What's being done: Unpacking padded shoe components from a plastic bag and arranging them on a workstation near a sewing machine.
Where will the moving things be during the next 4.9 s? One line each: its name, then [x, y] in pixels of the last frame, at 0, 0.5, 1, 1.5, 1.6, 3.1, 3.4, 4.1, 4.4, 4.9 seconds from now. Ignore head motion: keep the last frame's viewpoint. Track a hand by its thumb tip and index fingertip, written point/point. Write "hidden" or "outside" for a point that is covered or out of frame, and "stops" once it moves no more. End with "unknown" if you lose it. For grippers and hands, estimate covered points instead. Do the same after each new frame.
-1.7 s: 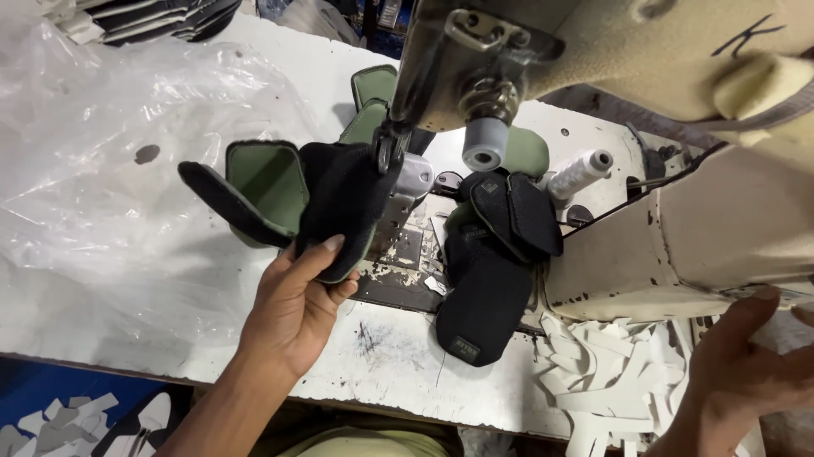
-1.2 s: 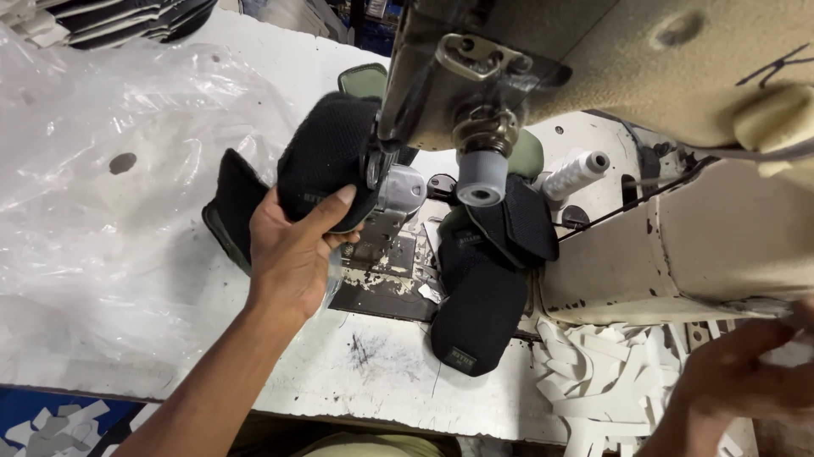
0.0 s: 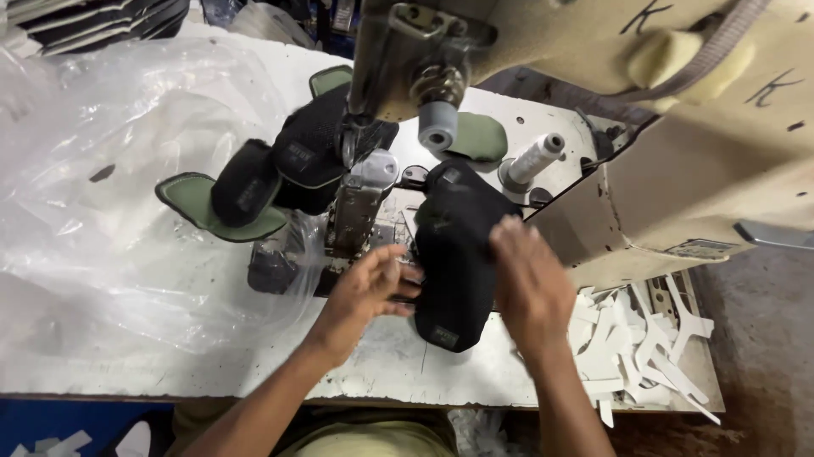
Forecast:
black padded shoe tongue with green lining: [473, 206] [346, 304] [332, 277] [316, 203] [314, 198] [308, 161] [286, 163] [256, 162] [276, 181] [275, 118]
left hand: [396, 266]/[408, 259] [344, 314]/[332, 269] [338, 262]/[327, 234] [321, 139]/[318, 131] [326, 142]/[324, 134] [309, 158]/[317, 144] [289, 187]/[292, 164] [237, 193]/[228, 172] [286, 219]/[278, 196] [293, 155]/[284, 133]
right hand: [499, 251]/[490, 237] [380, 311]/[377, 290] [368, 262]/[364, 255] [349, 162]/[358, 162] [352, 160]/[364, 161] unknown

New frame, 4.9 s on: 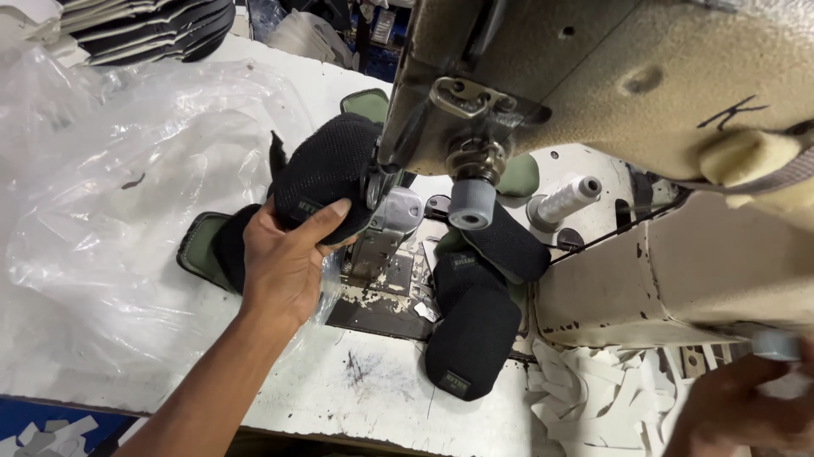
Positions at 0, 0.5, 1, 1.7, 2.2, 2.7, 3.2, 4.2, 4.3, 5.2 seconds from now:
black padded shoe tongue with green lining: [328, 178] [364, 156] [357, 150] [357, 150] [357, 150] [357, 150] hidden hidden hidden hidden
black padded shoe tongue with green lining: [509, 244] [509, 244] [502, 233] [378, 337] [364, 257] [341, 222] [326, 228] [327, 214] [316, 218] [305, 252]
left hand: [340, 207]/[332, 184] [373, 86]/[372, 102] [358, 277]/[375, 298] [381, 334]/[371, 300] [358, 194]/[356, 191] [366, 243]/[338, 194] [341, 245]/[344, 223] [334, 220]/[344, 205] [328, 230]/[334, 208] [302, 272]/[305, 252]
right hand: [765, 381]/outside [539, 302]/[544, 276] [514, 269]/[516, 239] [399, 316]/[395, 301] [385, 209]/[392, 201] [397, 199]/[407, 207] [760, 357]/[792, 356] unknown

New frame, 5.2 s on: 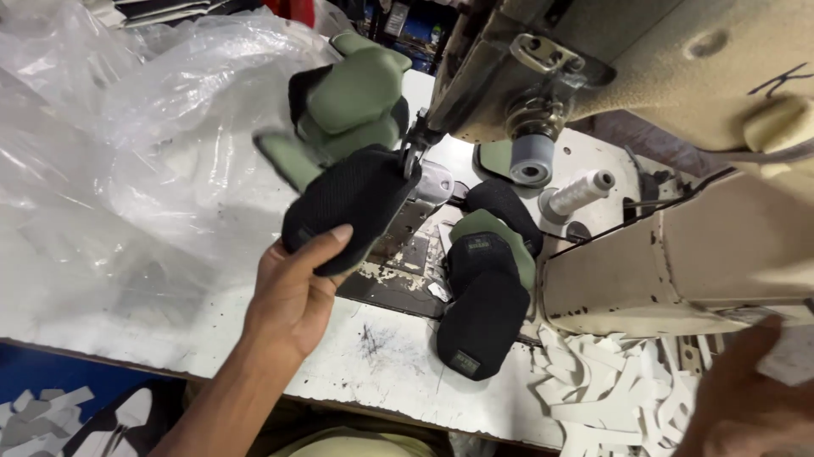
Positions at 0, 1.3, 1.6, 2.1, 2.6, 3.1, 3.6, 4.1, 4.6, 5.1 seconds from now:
black padded shoe tongue with green lining: [350, 207] [379, 154] [301, 169] stops
black padded shoe tongue with green lining: [499, 160] [550, 166] [560, 143] [512, 276] [420, 288] [399, 220] [366, 173] [366, 173] [376, 160] [365, 181]
left hand: [337, 231]/[338, 213] [388, 176]/[388, 163] [403, 242]/[409, 266] [476, 271]/[467, 261] [409, 283]/[403, 257] [391, 164]/[386, 156] [391, 186]/[373, 144] [373, 194]/[377, 167] [380, 165]/[384, 146] [369, 197]/[364, 170]
right hand: [780, 340]/outside [513, 196]/[525, 164] [537, 146]/[536, 156] [551, 300]/[560, 296] [442, 281]/[434, 269] [413, 181]/[422, 179] [416, 150]/[427, 164] [750, 314]/[781, 335] [763, 347]/[758, 365] [765, 323]/[754, 358]

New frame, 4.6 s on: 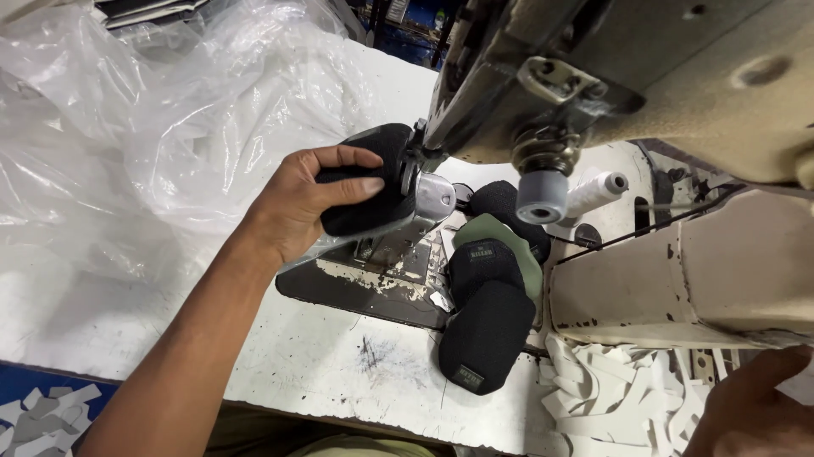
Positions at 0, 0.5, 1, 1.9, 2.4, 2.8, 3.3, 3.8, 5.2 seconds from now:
black padded shoe tongue with green lining: [369, 180] [358, 202] [339, 172] [344, 169] [368, 146] [362, 137] stops
black padded shoe tongue with green lining: [485, 336] [485, 336] [485, 336] [485, 336] [485, 336] [498, 338] [427, 337] [377, 261] [347, 209]
left hand: [373, 188]/[378, 163] [360, 228]/[354, 194] [304, 192]/[284, 181] [363, 198]/[353, 176] [391, 178]/[370, 124] [448, 366]/[421, 322] [417, 343]/[415, 303] [383, 202]/[366, 189] [347, 231]/[359, 196]
right hand: [785, 376]/[779, 394] [789, 353]/[775, 387] [781, 378]/[789, 362] outside [536, 344]/[579, 318] [523, 347]/[543, 326] [448, 349]/[460, 294] [414, 211]/[419, 199] [805, 374]/outside

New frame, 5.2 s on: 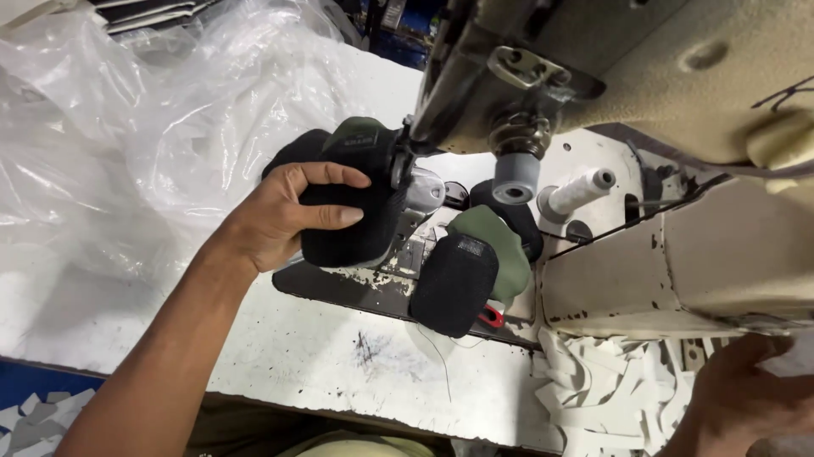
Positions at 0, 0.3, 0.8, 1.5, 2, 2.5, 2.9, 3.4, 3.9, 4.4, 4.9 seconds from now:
black padded shoe tongue with green lining: [356, 203] [360, 196] [362, 182] [333, 165] [332, 210] [348, 153] [358, 133] [382, 137] [382, 137] [382, 137] hidden
black padded shoe tongue with green lining: [454, 284] [454, 284] [454, 284] [454, 284] [454, 284] [454, 284] [454, 284] [477, 283] [402, 312] [380, 251] [361, 223]
left hand: [355, 223]/[367, 191] [358, 209]/[366, 177] [357, 177]/[364, 160] [312, 179]/[287, 159] [339, 246]/[334, 228] [363, 182]/[349, 165] [367, 149]/[357, 119] [386, 289]/[374, 275] [408, 303]/[400, 273] [382, 170]/[371, 163] [378, 168]/[321, 113]
right hand: [781, 362]/outside [752, 385]/[801, 391] [760, 375]/[787, 381] [760, 370]/[768, 361] [766, 352]/[779, 353] [778, 364]/[780, 356] [703, 333]/[728, 331] [470, 290]/[514, 261] [428, 300]/[425, 283] [413, 191]/[418, 187] [414, 168]/[429, 174]

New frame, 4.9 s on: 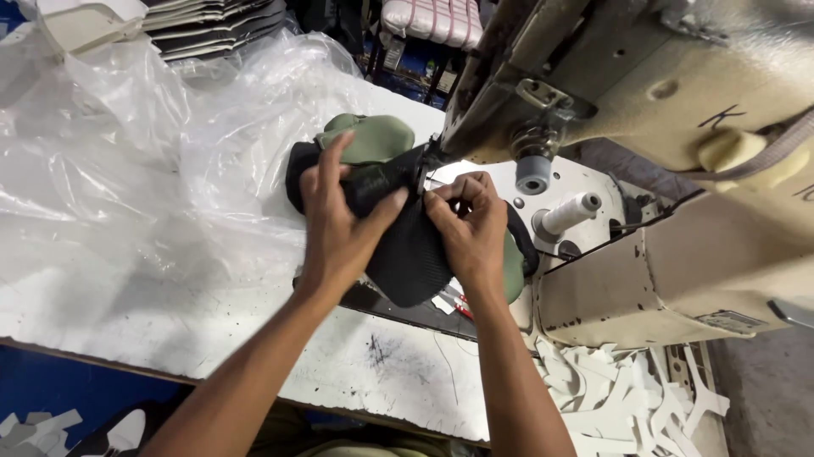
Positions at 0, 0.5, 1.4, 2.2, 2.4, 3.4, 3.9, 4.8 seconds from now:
black padded shoe tongue with green lining: [403, 235] [395, 240] [403, 227] [390, 244] [388, 236] [381, 188] [371, 191] [369, 233]
left hand: [403, 196]/[355, 151] [394, 239]/[392, 219] [393, 279]/[427, 252] [404, 269]/[413, 248] [400, 267]/[405, 241] [393, 205]/[397, 180] [407, 220]/[402, 191] [371, 250]/[367, 236]
right hand: [431, 198]/[443, 203] [420, 296]/[413, 261] [430, 280]/[416, 264] [429, 278]/[414, 287] [454, 292]/[444, 290] unknown

